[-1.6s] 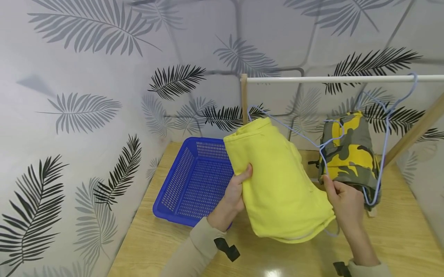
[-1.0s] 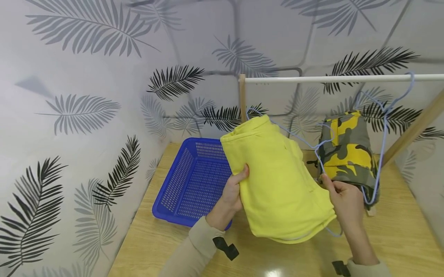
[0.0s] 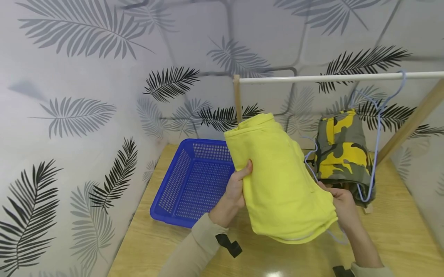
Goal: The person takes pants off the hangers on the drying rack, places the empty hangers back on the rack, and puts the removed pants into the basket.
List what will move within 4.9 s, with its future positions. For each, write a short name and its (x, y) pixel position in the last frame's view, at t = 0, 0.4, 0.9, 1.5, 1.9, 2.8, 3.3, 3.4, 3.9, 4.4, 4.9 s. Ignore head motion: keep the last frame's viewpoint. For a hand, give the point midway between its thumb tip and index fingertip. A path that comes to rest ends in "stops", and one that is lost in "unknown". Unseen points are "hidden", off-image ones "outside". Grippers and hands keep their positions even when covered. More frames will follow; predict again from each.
yellow folded pants: (279, 180) (273, 179) (271, 178) (270, 175) (270, 174) (260, 185) (247, 196) (243, 196) (224, 191) (206, 187) (197, 180)
light blue wire hanger: (309, 158) (307, 162) (311, 165) (311, 169) (316, 170) (324, 167) (324, 165) (324, 165) (321, 164) (316, 162) (316, 162)
left hand: (253, 159) (248, 159) (246, 157) (248, 155) (246, 152) (241, 161) (231, 170) (228, 170) (212, 167) (198, 164) (190, 160)

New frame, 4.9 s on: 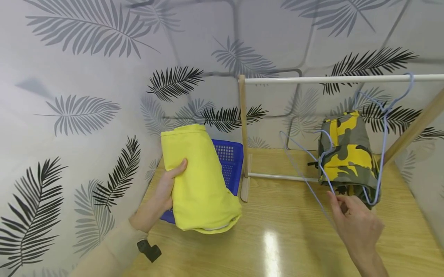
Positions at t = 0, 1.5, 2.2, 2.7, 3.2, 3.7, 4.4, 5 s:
yellow folded pants: (200, 180) (196, 165) (202, 169) (204, 175) (207, 179) (206, 182) (206, 184) (205, 186)
left hand: (193, 160) (191, 144) (203, 151) (207, 157) (208, 159) (204, 164) (201, 168) (196, 166)

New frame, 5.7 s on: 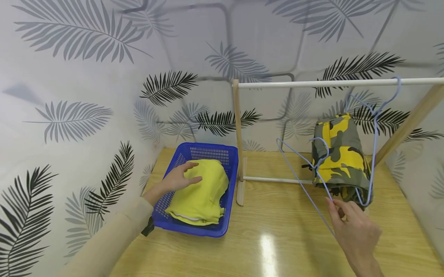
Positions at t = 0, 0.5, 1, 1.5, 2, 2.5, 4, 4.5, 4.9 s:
left hand: (203, 168) (207, 180) (208, 187) (211, 191) (213, 195) (211, 194) (198, 201) stops

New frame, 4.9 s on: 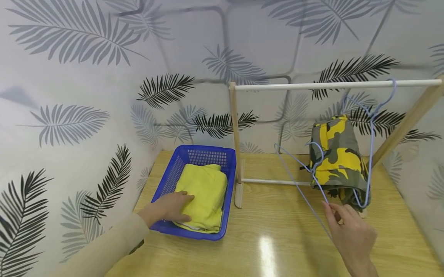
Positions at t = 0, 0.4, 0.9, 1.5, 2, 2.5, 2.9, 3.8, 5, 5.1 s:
light blue wire hanger: (312, 173) (311, 173) (311, 172) (311, 172) (311, 172) (313, 171) (310, 169) (309, 168) (306, 167) (305, 167)
left hand: (196, 202) (208, 187) (221, 176) unknown
right hand: (320, 201) (319, 200) (319, 200) (318, 200) (319, 200) (321, 199) (319, 198) (317, 195) stops

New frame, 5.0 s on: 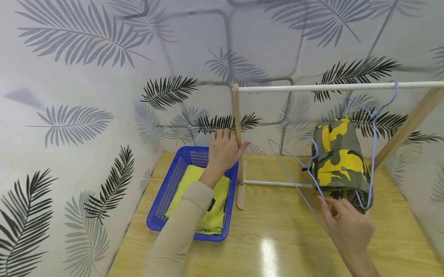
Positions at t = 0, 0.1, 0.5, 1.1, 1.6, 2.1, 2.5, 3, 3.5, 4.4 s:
light blue wire hanger: (308, 168) (307, 168) (306, 168) (300, 155) (297, 142) (296, 129) (292, 119) (285, 116) (278, 117) (268, 120)
right hand: (316, 195) (316, 195) (314, 193) (311, 183) (309, 169) (309, 158) (304, 149) (296, 143) (290, 143) (279, 146)

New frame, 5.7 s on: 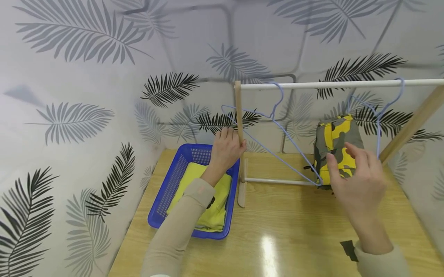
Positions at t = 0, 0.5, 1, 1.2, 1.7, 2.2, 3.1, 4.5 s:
light blue wire hanger: (378, 118) (378, 118) (378, 118) (378, 118) (379, 118) (380, 118) (381, 119) (389, 113)
grey and yellow camouflage pants: (341, 157) (341, 157) (341, 157) (341, 157) (341, 160) (344, 160) (346, 164) (353, 164)
right hand: (330, 149) (361, 148) (366, 154) (362, 154) (359, 155) (372, 155) (385, 156) (399, 153)

